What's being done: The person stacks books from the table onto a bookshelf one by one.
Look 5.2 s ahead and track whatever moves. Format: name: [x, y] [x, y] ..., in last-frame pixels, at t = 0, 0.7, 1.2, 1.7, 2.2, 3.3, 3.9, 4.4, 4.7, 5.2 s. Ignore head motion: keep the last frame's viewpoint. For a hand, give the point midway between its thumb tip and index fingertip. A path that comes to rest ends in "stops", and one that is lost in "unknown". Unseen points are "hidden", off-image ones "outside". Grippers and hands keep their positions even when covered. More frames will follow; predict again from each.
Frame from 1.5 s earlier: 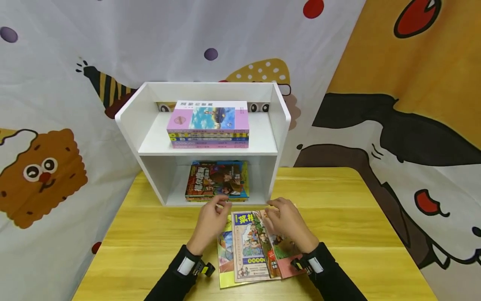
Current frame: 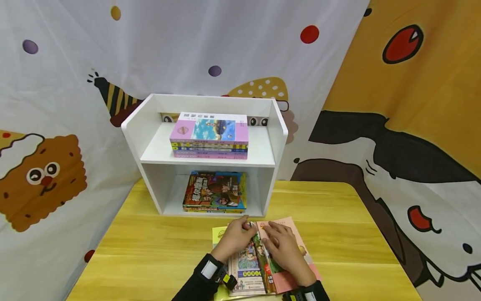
green Sherlock Holmes comic book: [262, 257] [262, 255] [259, 249] [243, 233] [242, 221] [243, 210] [238, 203] [235, 188] [238, 186] [223, 178]
left hand: [256, 226] [259, 227] [254, 219] [237, 205] [229, 194] [223, 190] [216, 186] [205, 181] [209, 187] [195, 181]
right hand: [267, 234] [267, 233] [269, 231] [275, 228] [267, 226] [267, 197] [280, 194] [277, 200] [279, 199] [274, 194]

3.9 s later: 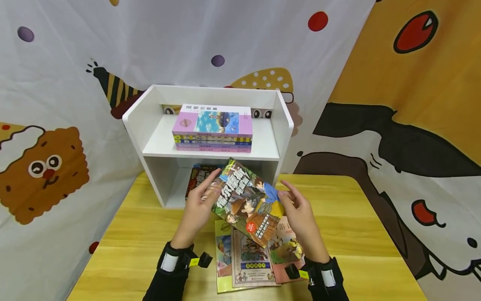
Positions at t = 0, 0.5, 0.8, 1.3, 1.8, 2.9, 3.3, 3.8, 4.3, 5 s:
green Sherlock Holmes comic book: [247, 201] [243, 188] [246, 188] [236, 183] [220, 140] [213, 133] [213, 126] [213, 120] [213, 117] [213, 116]
left hand: [220, 180] [209, 176] [213, 181] [198, 176] [180, 134] [183, 140] [182, 134] [183, 129] [185, 127] [180, 126]
right hand: [285, 189] [282, 195] [284, 194] [279, 189] [262, 149] [251, 141] [249, 136] [248, 129] [247, 126] [247, 124]

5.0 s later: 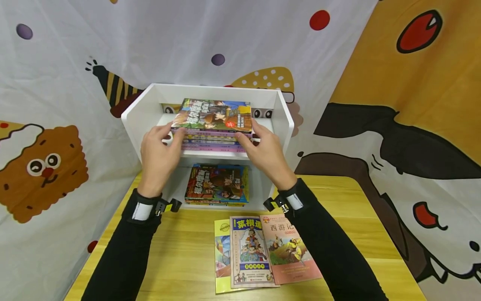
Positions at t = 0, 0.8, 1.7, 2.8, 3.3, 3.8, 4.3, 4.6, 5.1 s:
yellow and white book: [222, 255] [222, 255] [222, 255] [225, 258] [224, 238] [228, 216] [240, 216] [245, 213] [248, 213]
left hand: [179, 125] [216, 178] [229, 223] [231, 223] [219, 202] [221, 191] [223, 189] stops
right hand: [247, 124] [257, 179] unknown

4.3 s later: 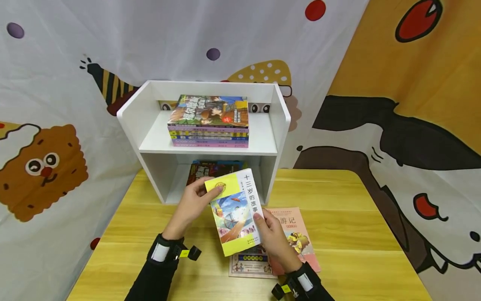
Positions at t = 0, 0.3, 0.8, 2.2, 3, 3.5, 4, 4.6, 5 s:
yellow and white book: [236, 212] [241, 209] [243, 210] [225, 188] [221, 198] [212, 189] [212, 191] [212, 190] [213, 184]
left hand: [221, 185] [220, 184] [222, 184] [195, 176] [196, 187] [190, 183] [191, 192] [195, 199] [196, 197]
right hand: [256, 214] [262, 209] [264, 203] [269, 196] [254, 200] [244, 188] [241, 199] [240, 199] [238, 195]

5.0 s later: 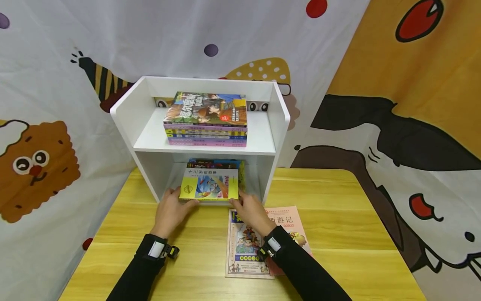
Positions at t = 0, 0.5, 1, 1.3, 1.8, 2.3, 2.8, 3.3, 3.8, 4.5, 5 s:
pink Journey to the West book: [289, 233] [289, 233] [289, 233] [289, 233] [289, 233] [289, 233] [289, 233] [289, 233] [289, 242] [280, 244] [271, 240]
left hand: [193, 196] [191, 193] [192, 192] [190, 188] [210, 191] [238, 223] [246, 231] [259, 235] [260, 232] [261, 230] [258, 222]
right hand: [235, 195] [232, 195] [234, 190] [238, 189] [246, 194] [256, 217] [276, 217] [296, 216] [292, 221] [284, 223] [280, 218]

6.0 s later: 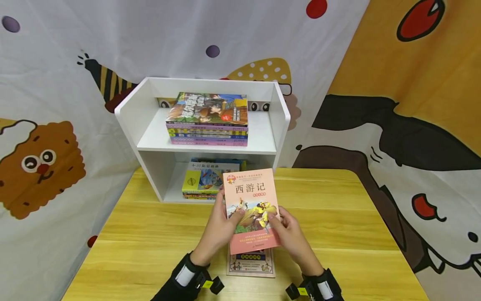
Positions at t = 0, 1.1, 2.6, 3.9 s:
pink Journey to the West book: [252, 211] [248, 221] [229, 188] [206, 134]
left hand: [238, 198] [223, 196] [198, 186] [177, 145]
right hand: [272, 213] [270, 212] [271, 207] [255, 140]

